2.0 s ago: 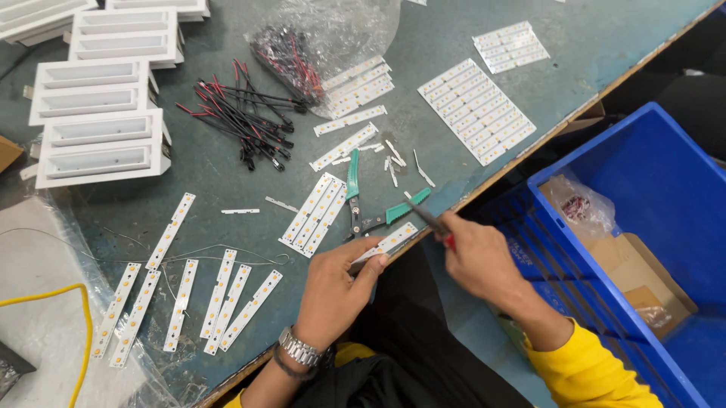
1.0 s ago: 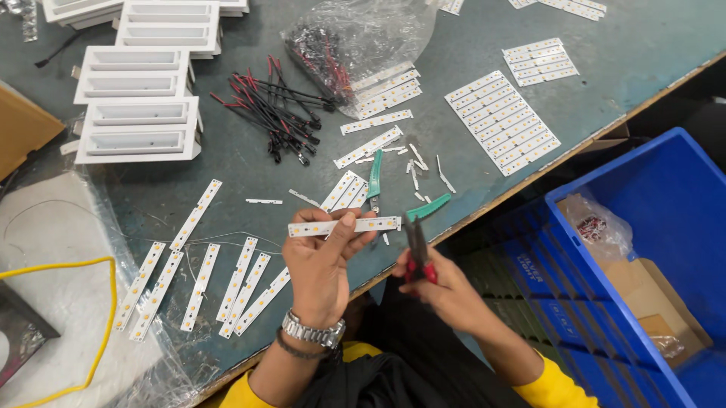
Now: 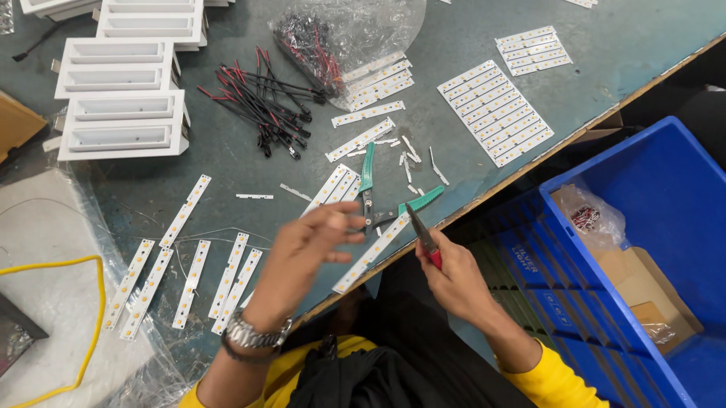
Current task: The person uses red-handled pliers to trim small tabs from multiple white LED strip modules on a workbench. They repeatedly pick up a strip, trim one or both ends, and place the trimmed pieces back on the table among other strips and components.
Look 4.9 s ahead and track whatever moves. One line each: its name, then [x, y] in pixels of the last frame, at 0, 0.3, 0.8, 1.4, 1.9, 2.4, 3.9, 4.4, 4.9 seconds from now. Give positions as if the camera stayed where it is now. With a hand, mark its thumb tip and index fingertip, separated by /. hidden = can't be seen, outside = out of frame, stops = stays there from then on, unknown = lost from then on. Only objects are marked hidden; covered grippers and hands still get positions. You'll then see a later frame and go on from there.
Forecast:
red-handled pliers: [429, 246] [428, 255] [427, 262] [432, 268] [433, 245] [430, 253] [487, 201] [436, 251] [433, 253]
white LED strip: [372, 252] [378, 254] [372, 257] [375, 259] [378, 247] [378, 248] [247, 174] stops
white LED strip: [361, 139] [361, 139] [361, 139] [361, 139] [361, 139] [361, 139] hidden [374, 235] [366, 238]
left hand: [335, 220]/[355, 210] [386, 258]/[398, 252] [378, 265]/[392, 260] [374, 263]/[394, 264] [377, 253]/[389, 249] [379, 251]/[384, 268] [369, 142]/[365, 138] [368, 247]/[366, 228] [364, 247]/[362, 229]
right hand: [425, 259]/[424, 253] [427, 272]/[421, 261] [432, 286]/[419, 271] [440, 297]/[429, 289] [444, 255]/[436, 244] [440, 280]/[430, 271] [484, 230]/[461, 195] [440, 277]/[415, 244] [436, 277]/[417, 256]

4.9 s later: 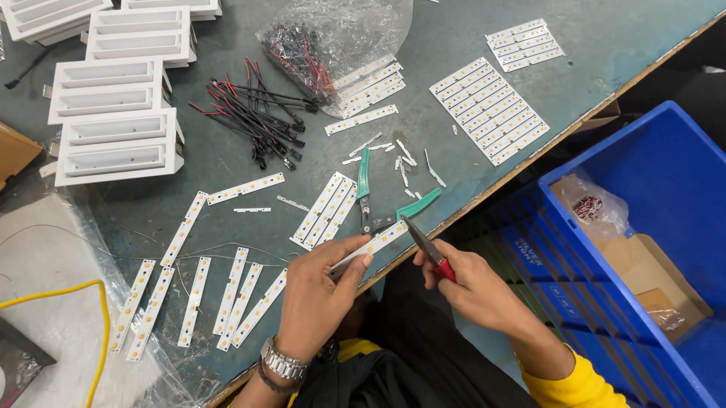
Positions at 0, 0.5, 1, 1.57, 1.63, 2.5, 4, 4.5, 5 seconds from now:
red-handled pliers: [437, 257] [440, 271] [442, 260] [435, 255] [437, 246] [438, 188] [421, 248] [428, 250] [434, 239]
white LED strip: [369, 248] [373, 251] [378, 248] [365, 244] [365, 242] [326, 236] [353, 245] [358, 249] [367, 245]
left hand: [367, 257]/[364, 238] [369, 263]/[369, 243] [375, 257]/[373, 241] [367, 250]/[372, 236] [364, 249]/[368, 234] [333, 245]/[337, 236] [338, 248]/[357, 249] [349, 248]/[367, 273] [352, 253]/[370, 248]
right hand: [442, 281]/[421, 261] [456, 312]/[432, 294] [440, 293]/[427, 278] [458, 292]/[433, 275] [453, 273]/[433, 260] [462, 208]/[437, 180] [418, 259]/[411, 248] [424, 259]/[420, 247] [444, 249]/[439, 240]

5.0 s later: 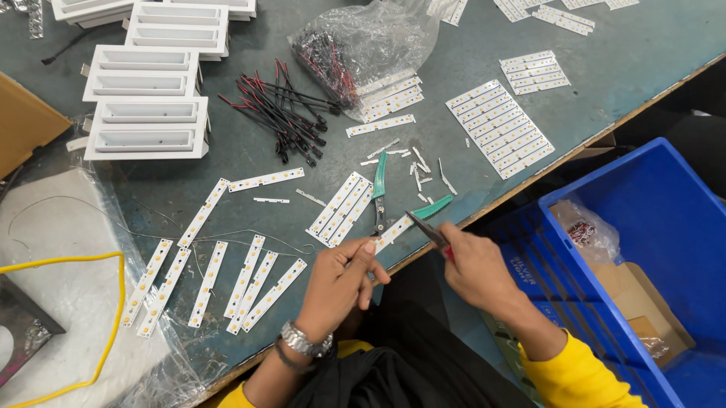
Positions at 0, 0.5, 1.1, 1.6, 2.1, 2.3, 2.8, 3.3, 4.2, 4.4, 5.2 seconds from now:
red-handled pliers: [442, 243] [447, 239] [455, 211] [445, 218] [438, 239] [474, 235] [464, 233] [465, 235] [451, 217] [449, 236] [457, 179]
white LED strip: [383, 239] [375, 240] [280, 199] [270, 205] stops
white LED strip: [380, 125] [380, 125] [380, 125] [380, 125] [398, 136] [425, 155] [442, 208] [432, 214] [407, 212] [404, 217] [387, 212]
left hand: [368, 245]/[383, 244] [357, 242]/[374, 260] [274, 195]/[262, 193] [386, 133]/[372, 128] [381, 150]/[376, 140] [385, 178]/[395, 162] [394, 232]/[407, 207] [395, 237]/[404, 211] [397, 226]/[393, 204] [389, 231]/[386, 209] [369, 222]/[373, 207]
right hand: [451, 252]/[446, 243] [444, 246]/[440, 236] [472, 240]/[423, 211] [459, 247]/[416, 212] [444, 271]/[413, 231] [469, 263]/[449, 219] [465, 257]/[440, 225] [471, 256]/[446, 236] [459, 228]/[452, 217] [456, 268]/[431, 250] [471, 192]/[465, 181]

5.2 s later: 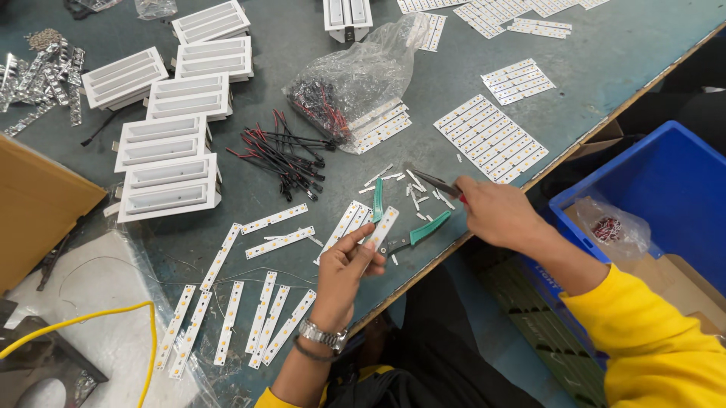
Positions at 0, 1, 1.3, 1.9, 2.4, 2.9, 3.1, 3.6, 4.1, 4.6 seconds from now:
red-handled pliers: [456, 193] [423, 263] [424, 263] [449, 255] [441, 261] [445, 238] [444, 222] [440, 222] [451, 180] [455, 182]
white LED strip: [379, 235] [358, 240] [360, 245] [382, 249] [384, 256] [396, 243] [400, 232] [391, 234] [340, 225] [260, 207]
left hand: [373, 246]/[377, 230] [364, 234]/[349, 235] [366, 238]/[353, 239] [351, 236]/[370, 224] [375, 259]/[388, 272] [385, 255]/[401, 257] [393, 251]/[408, 246] [382, 243]/[396, 267] [333, 231]/[344, 247] [256, 201]/[261, 209]
right hand: [471, 203]/[464, 193] [424, 295]/[401, 262] [424, 287]/[405, 261] [444, 261]/[439, 252] [446, 275]/[436, 266] [455, 247]/[444, 237] [459, 232]/[447, 215] [448, 230]/[436, 217] [460, 193]/[450, 185] [481, 198]/[454, 169]

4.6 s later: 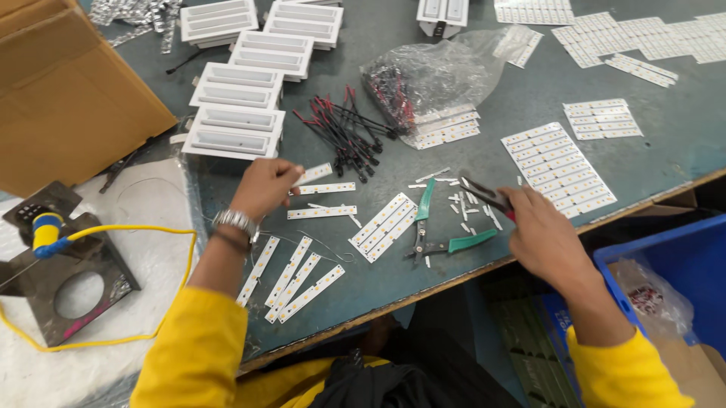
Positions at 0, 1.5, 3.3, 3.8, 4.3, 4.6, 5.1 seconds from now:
red-handled pliers: [503, 205] [480, 301] [485, 301] [509, 258] [454, 266] [454, 268] [444, 278]
white LED strip: hidden hidden [472, 116] [426, 233] [389, 246] [384, 252] [382, 252]
bunch of white LED strips: [446, 127] [440, 97] [439, 159] stops
clear plastic bag of wires: [430, 82] [407, 56] stops
left hand: [302, 169]/[303, 178] [446, 120]/[425, 87] [461, 120]/[457, 122] [422, 239]/[422, 233] [379, 253]/[379, 241] [377, 258]/[376, 244] [385, 266]/[384, 239]
right hand: [525, 229]/[506, 192] [484, 335]/[450, 276] [489, 337]/[463, 291] [509, 283]/[488, 237] [457, 293]/[438, 260] [456, 285]/[449, 269] [454, 314]/[438, 298]

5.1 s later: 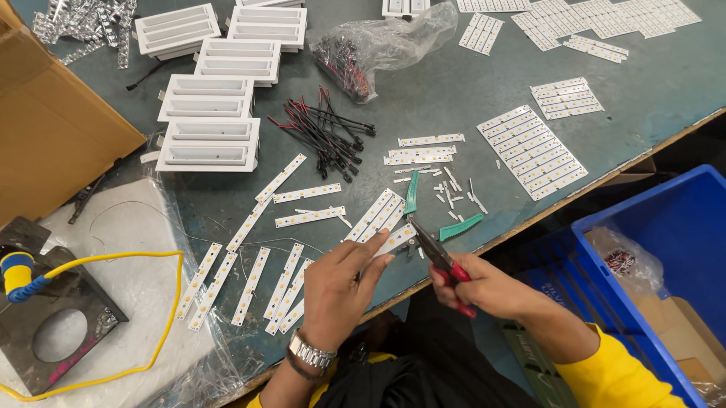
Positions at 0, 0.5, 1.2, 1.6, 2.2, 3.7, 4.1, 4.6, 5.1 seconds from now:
red-handled pliers: [445, 264] [441, 247] [459, 204] [478, 203] [436, 264] [462, 253] [461, 255] stops
white LED strip: [383, 246] [380, 234] [368, 236] [366, 240] [373, 240] [404, 252] [398, 253] stops
left hand: [389, 259]/[385, 232] [383, 247]/[380, 226] [371, 247]/[367, 226] [375, 248]/[372, 245] [375, 240]/[360, 240] [392, 259]/[404, 258] [388, 253]/[402, 255] [382, 251]/[395, 256] [384, 246]/[398, 254]
right hand: [458, 297]/[441, 284] [448, 266]/[438, 253] [476, 218]/[471, 208] [496, 220]/[484, 197] [428, 293]/[420, 269] [469, 269]/[464, 259] [468, 283]/[453, 271] [468, 277]/[448, 268] [474, 286]/[455, 273]

